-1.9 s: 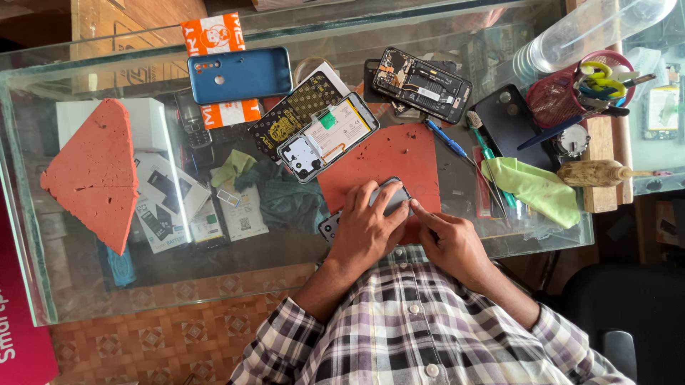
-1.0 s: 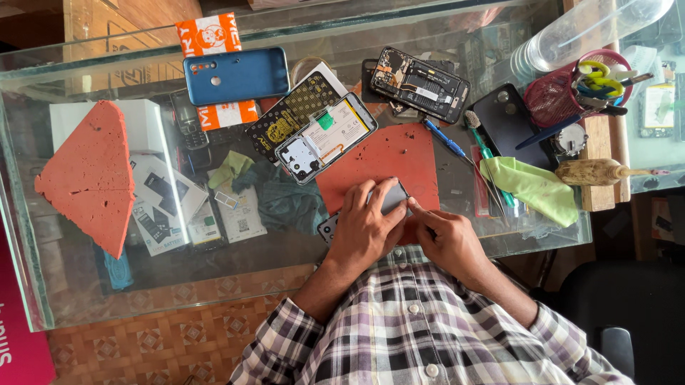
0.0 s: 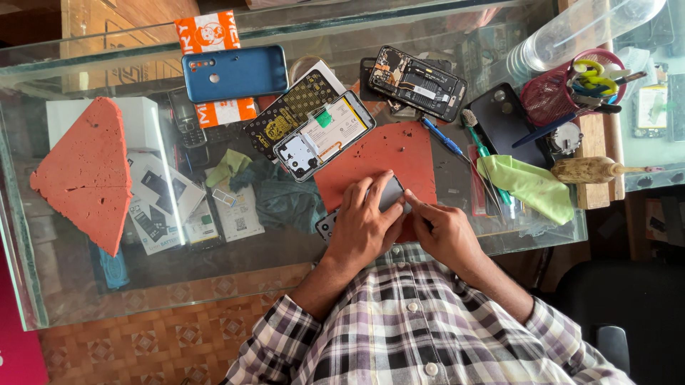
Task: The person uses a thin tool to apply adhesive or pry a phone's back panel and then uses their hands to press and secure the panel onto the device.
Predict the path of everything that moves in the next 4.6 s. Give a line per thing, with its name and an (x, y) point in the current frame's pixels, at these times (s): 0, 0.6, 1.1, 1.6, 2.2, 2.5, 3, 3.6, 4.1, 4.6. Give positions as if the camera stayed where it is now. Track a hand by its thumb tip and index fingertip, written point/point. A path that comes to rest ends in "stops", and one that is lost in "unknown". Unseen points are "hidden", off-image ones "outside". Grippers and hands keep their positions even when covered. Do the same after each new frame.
right hand: (416, 216)/(405, 191) (415, 218)/(409, 202) (418, 220)/(414, 204) (415, 216)/(407, 200) (415, 217)/(408, 200) (412, 216)/(405, 199) stops

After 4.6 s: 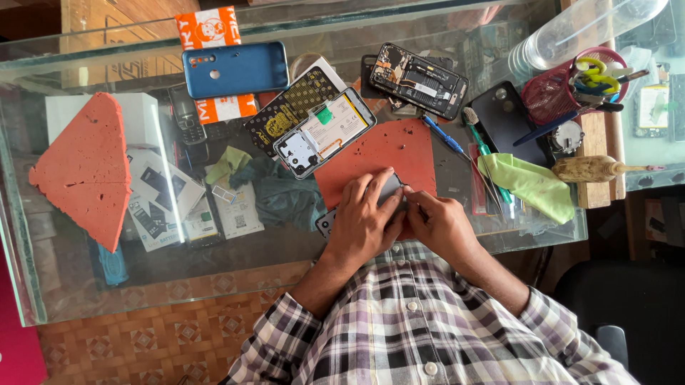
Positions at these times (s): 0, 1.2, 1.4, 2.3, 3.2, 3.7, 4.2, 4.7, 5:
thin metal pry tool: (423, 213) (468, 204) (459, 207) (451, 226) (443, 236) stops
left hand: (400, 215)/(397, 191) (422, 210)/(417, 196) (408, 209)/(403, 206) (405, 214)/(396, 187) (400, 213)/(397, 189) stops
right hand: (412, 206)/(406, 191) (453, 196)/(436, 198) (439, 203)/(428, 209) (417, 199)/(414, 189) (413, 203)/(416, 198) stops

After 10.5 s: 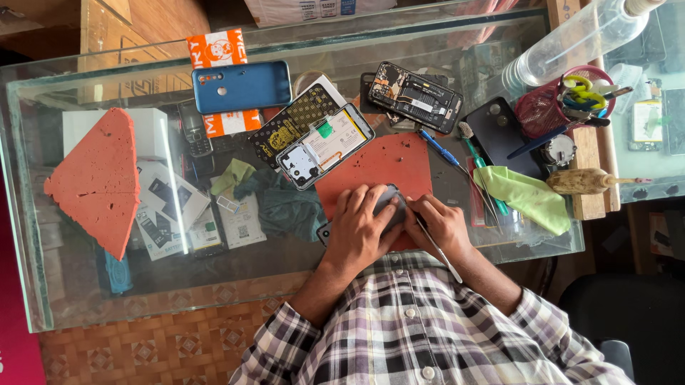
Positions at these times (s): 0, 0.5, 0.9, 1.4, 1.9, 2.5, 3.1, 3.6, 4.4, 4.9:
thin metal pry tool: (436, 245) (437, 244) (431, 241) (431, 240) (434, 243) (433, 244) (433, 242) (443, 236) (445, 230) (436, 233)
left hand: (400, 222)/(394, 199) (399, 222)/(394, 200) (399, 222)/(393, 198) (398, 221)/(392, 198) (398, 222)/(392, 199) (398, 221)/(393, 198) (398, 221)/(392, 199) (396, 211)/(390, 199) (388, 181)/(385, 184) (387, 183)/(383, 185)
right hand: (408, 211)/(409, 204) (410, 211)/(409, 204) (405, 210)/(407, 199) (406, 208)/(407, 199) (408, 209)/(407, 199) (405, 209)/(406, 203) (407, 210)/(407, 201) (414, 201)/(415, 197) (422, 196)/(414, 188) (407, 206)/(412, 201)

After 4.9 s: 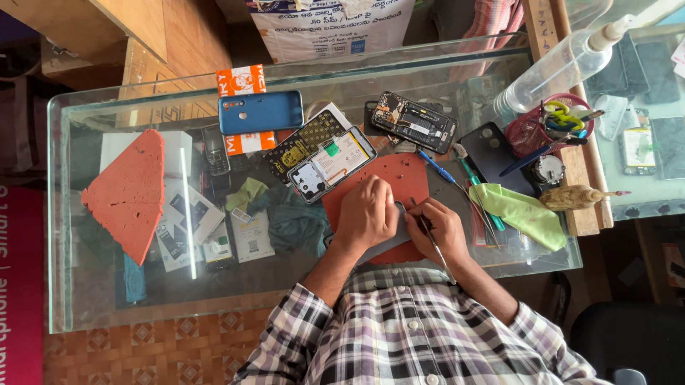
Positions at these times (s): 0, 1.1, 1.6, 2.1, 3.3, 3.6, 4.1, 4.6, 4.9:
gray phone back panel: (369, 235) (374, 246) (376, 248) (375, 247) (375, 247) (377, 246) (377, 246) stops
left hand: (388, 197)/(384, 197) (397, 204)/(395, 204) (399, 209)/(390, 209) (398, 208)/(396, 207) (397, 209)/(394, 208) (400, 210)/(401, 206) (402, 214)/(403, 208) (399, 208)/(400, 201) (408, 206)/(405, 199)

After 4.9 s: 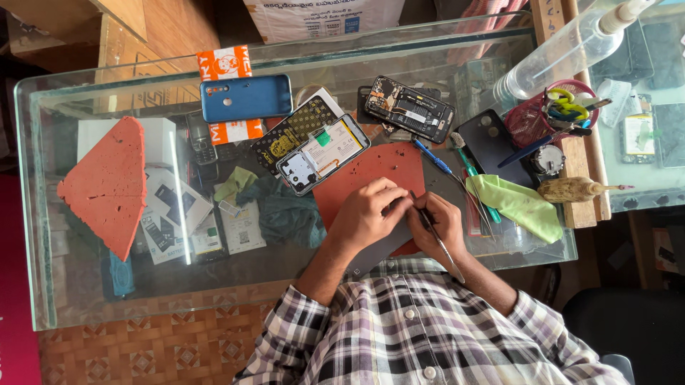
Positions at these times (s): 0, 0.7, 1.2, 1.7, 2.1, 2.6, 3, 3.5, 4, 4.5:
gray phone back panel: (378, 240) (387, 237) (387, 237) (386, 236) (387, 228) (413, 214) (409, 216) (363, 216) stops
thin metal pry tool: (438, 237) (435, 239) (433, 239) (431, 238) (446, 235) (501, 231) (497, 244) (455, 248) (449, 254) (448, 250)
left hand: (407, 203)/(404, 196) (406, 198)/(400, 193) (404, 196)/(396, 195) (401, 195)/(391, 201) (380, 191)/(368, 206) (357, 222)/(354, 205) (359, 215)/(354, 193) (331, 193)/(325, 186) (410, 258)/(381, 214) (399, 258)/(396, 225)
right hand: (410, 208)/(416, 210) (412, 207)/(414, 206) (410, 206)/(415, 207) (410, 207)/(416, 207) (420, 197)/(423, 204) (465, 199)/(457, 199) (457, 212)/(456, 209) (429, 229)/(424, 218) stops

